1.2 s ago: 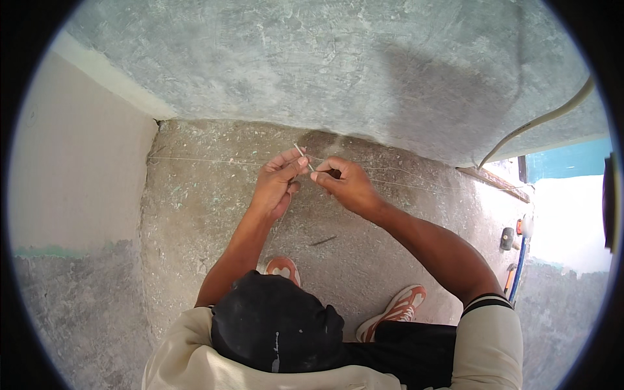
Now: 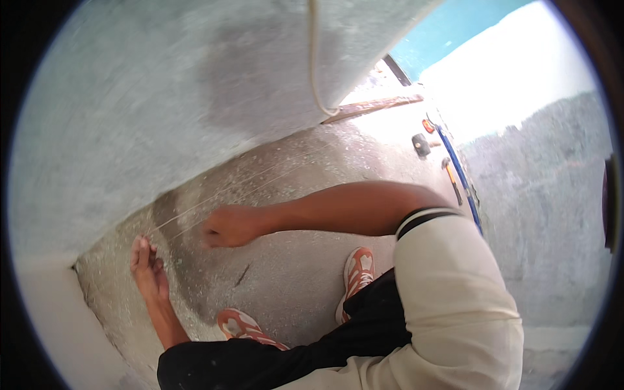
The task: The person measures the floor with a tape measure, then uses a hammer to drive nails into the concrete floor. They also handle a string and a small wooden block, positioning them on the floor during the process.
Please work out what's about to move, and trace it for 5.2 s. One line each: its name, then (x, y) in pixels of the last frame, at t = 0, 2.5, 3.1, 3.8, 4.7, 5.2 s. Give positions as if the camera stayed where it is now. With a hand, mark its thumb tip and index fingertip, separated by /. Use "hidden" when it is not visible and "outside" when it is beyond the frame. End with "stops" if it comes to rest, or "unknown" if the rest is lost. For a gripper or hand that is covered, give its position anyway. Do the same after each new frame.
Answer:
claw hammer with orange and black handle: (452, 179) (261, 198) (178, 222) (180, 195) (209, 140) (204, 204)
steel nail: (143, 238) (144, 220) (149, 221) (153, 219) stops
thin white string: (174, 220) (163, 211) (166, 217) (170, 213) stops
left hand: (141, 243)/(139, 234) (152, 217)/(150, 214) (156, 217)/(153, 217) (157, 215)/(155, 215) (157, 222)/(150, 213) (160, 218)/(149, 211)
right hand: (214, 249)/(218, 239) (286, 221)/(287, 217) (206, 238)/(205, 225) (196, 229)/(193, 211) (174, 210)/(180, 204) (226, 227)/(231, 218)

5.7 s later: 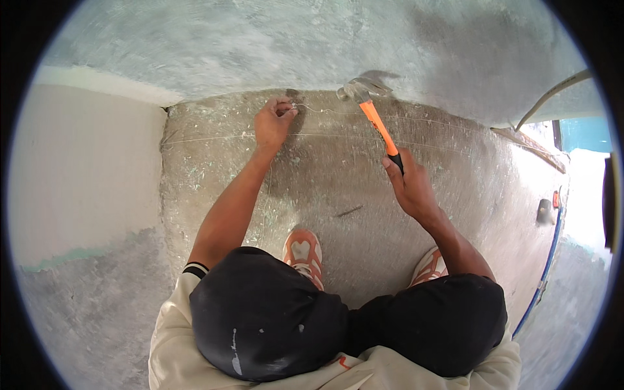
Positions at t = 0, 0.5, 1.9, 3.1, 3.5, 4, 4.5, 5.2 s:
claw hammer with orange and black handle: (379, 128) (384, 139) (425, 164) (410, 238) (264, 318) (276, 373) outside outside
thin white string: (310, 109) (298, 137) (286, 169) (275, 321) outside outside outside outside
flat wooden block wound with string: hidden hidden hidden (278, 319) outside outside outside outside
left hand: (295, 109)/(287, 101) (296, 154)/(301, 163) (256, 193)/(257, 190) (266, 335)/(263, 338) outside outside outside outside
right hand: (386, 162)/(393, 157) (388, 172)/(395, 166) (413, 190)/(415, 187) (364, 332)/(371, 317) outside/(256, 380) outside outside outside

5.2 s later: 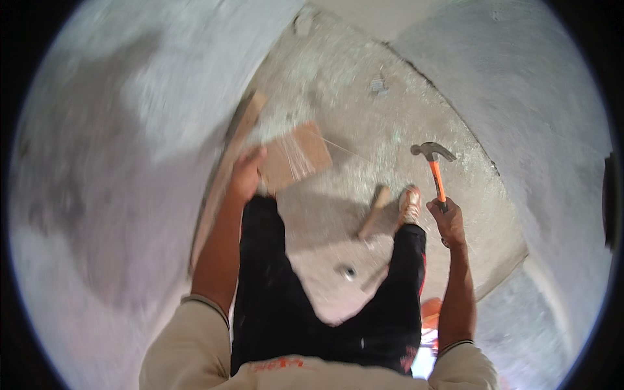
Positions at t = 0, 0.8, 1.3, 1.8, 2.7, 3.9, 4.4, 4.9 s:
claw hammer with orange and black handle: (438, 181) (311, 111) (316, 168) (357, 189) (364, 190) stops
thin white string: (345, 150) (369, 167) (335, 156) (266, 157) (330, 173) (288, 105) stops
flat wooden block wound with string: (293, 157) (307, 162) (283, 152) (300, 160) (296, 136) (306, 162) stops
left hand: (267, 147)/(269, 144) (314, 148)/(320, 141) (278, 128)/(274, 128) (235, 157)/(233, 155) (194, 114)/(197, 102) (260, 91)/(256, 89) stops
right hand: (430, 202)/(435, 205) (320, 141)/(327, 137) (327, 190)/(330, 183) (356, 202)/(363, 198) (288, 135)/(290, 129) (304, 196)/(301, 185) (341, 150)/(338, 144) (392, 95)/(390, 88)

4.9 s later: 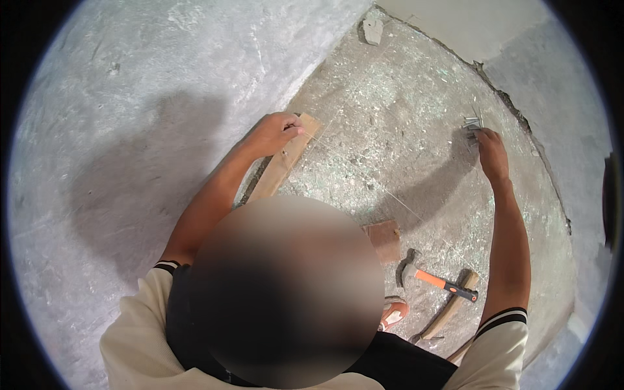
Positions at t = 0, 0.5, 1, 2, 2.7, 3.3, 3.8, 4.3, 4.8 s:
steel nail: hidden (471, 147) (429, 133) (317, 110) (305, 119) (320, 117) (319, 122) (345, 133) (362, 145)
thin white string: (343, 159) (346, 160) (331, 163) (303, 168) (300, 165) (393, 178) (405, 188) (338, 140) (351, 146)
left hand: (303, 131)/(299, 130) (301, 132)/(296, 132) (293, 126)/(295, 129) (296, 119)/(304, 116) (299, 119)/(305, 119) (311, 121)/(317, 120) (312, 119)/(314, 119) (333, 139)/(337, 139) (341, 146)/(341, 149)
right hand: (483, 143)/(480, 133) (470, 148)/(470, 140) (300, 138)/(307, 130) (306, 124)/(304, 117) (318, 129)/(321, 124) (322, 130)/(328, 124) (324, 134)/(329, 128) (348, 136)/(349, 128) (372, 152)/(368, 143)

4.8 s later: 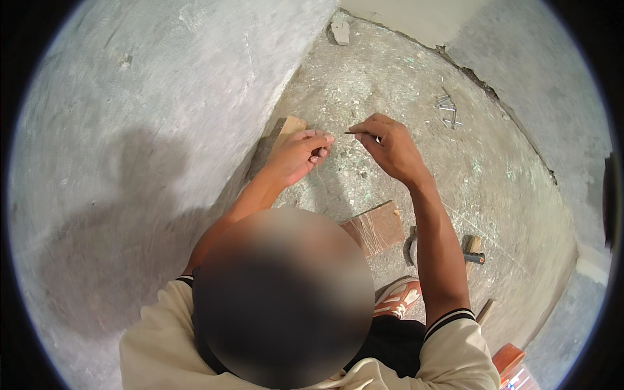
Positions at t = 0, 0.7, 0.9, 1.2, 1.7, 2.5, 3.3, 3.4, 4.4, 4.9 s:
steel nail: (349, 133) (346, 144) (347, 145) (346, 147) (345, 137) (345, 130) (333, 139) (333, 140) (321, 133) (293, 121)
thin white string: (338, 136) (339, 149) (340, 150) (340, 151) (339, 140) (340, 134) (334, 142) (334, 143) (340, 141) (328, 140)
left hand: (328, 139)/(329, 142) (335, 147)/(336, 147) (335, 147)/(336, 147) (336, 147)/(337, 147) (333, 138)/(335, 141) (335, 133)/(339, 138) (340, 152)/(342, 147) (337, 150)/(339, 143) (323, 138)/(324, 134) (297, 126)/(300, 126)
right hand: (359, 138)/(354, 130) (360, 142)/(354, 139) (360, 141)/(355, 140) (359, 143)/(354, 141) (358, 140)/(355, 134) (354, 132)/(354, 127) (339, 135)/(348, 126) (339, 135)/(349, 127) (358, 140)/(359, 141) (361, 147)/(363, 143)

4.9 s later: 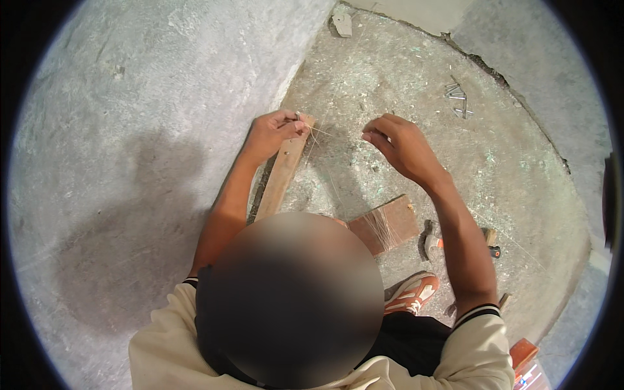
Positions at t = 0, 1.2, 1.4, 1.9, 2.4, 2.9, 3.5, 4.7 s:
claw hammer with orange and black handle: (442, 244) (458, 247) (454, 247) (361, 132) (327, 121) (321, 126) (374, 101) (432, 121)
steel nail: (299, 118) (296, 112) (284, 114) (295, 112) stops
thin white string: (336, 136) (364, 141) (335, 136) (316, 122) (320, 124) (317, 123) (316, 135) (355, 141)
left hand: (304, 122)/(307, 122) (291, 118)/(292, 115) (289, 119)/(290, 115) (295, 118)/(296, 113) (294, 120)/(295, 114) (294, 119)/(297, 115) (296, 121)/(296, 116) (295, 122)/(292, 119)
right hand: (370, 141)/(372, 136) (471, 263)/(479, 245) (475, 262)/(478, 251) (391, 178)/(392, 154) (345, 161)/(346, 131) (350, 160)/(347, 130) (389, 140)/(393, 118) (391, 157)/(392, 154)

